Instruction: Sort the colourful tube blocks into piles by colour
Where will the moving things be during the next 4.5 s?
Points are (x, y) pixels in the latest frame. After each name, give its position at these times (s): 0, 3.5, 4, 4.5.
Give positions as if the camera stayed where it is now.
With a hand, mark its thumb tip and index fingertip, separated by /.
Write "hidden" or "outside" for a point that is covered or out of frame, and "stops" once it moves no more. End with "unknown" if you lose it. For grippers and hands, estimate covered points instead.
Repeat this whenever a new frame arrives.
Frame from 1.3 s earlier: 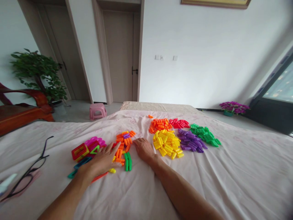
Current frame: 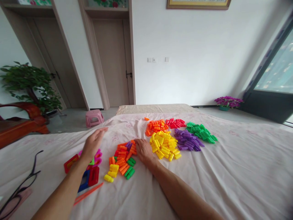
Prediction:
purple tube block: (129, 145) (149, 126) hidden hidden
right hand: (137, 144)/(134, 142) (151, 127)/(150, 126) (188, 132)/(187, 133) (160, 136)/(155, 134)

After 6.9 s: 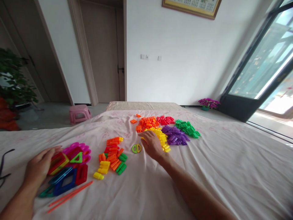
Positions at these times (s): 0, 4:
right hand: (142, 140)/(138, 136) (139, 144)/(135, 143)

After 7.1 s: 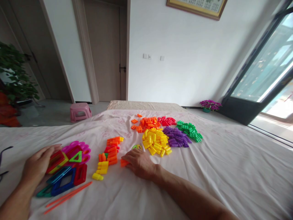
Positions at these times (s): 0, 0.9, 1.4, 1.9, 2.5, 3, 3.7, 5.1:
orange tube block: (112, 155) (112, 155) (114, 157) (125, 147) hidden hidden hidden hidden
orange tube block: (112, 161) (112, 161) (113, 161) (116, 166) stops
red tube block: hidden hidden hidden (114, 149) (114, 149) (114, 149) (115, 152) (151, 119)
right hand: (125, 166)/(122, 160) (133, 140)/(128, 137) (114, 164)/(111, 156) (125, 149)/(123, 146) (141, 131)/(142, 123) (122, 151)/(117, 145) (115, 155)/(118, 152) (152, 121)/(152, 121)

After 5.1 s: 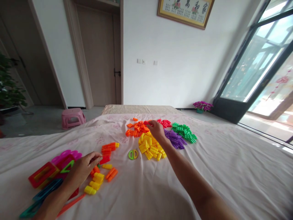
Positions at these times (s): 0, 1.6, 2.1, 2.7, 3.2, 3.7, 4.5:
red tube block: (104, 159) (145, 128) (159, 122) hidden hidden hidden hidden
orange tube block: (112, 146) (112, 146) (112, 146) (112, 146) (111, 147) (114, 149) (109, 154)
orange tube block: (106, 153) (106, 153) (106, 153) (106, 153) (106, 153) (106, 153) (100, 157)
right hand: (147, 125)/(147, 125) (146, 130)/(146, 129) (161, 122)/(161, 118) (118, 153)/(113, 149) (114, 151)/(113, 146) (120, 153)/(115, 147) (110, 157)/(107, 153)

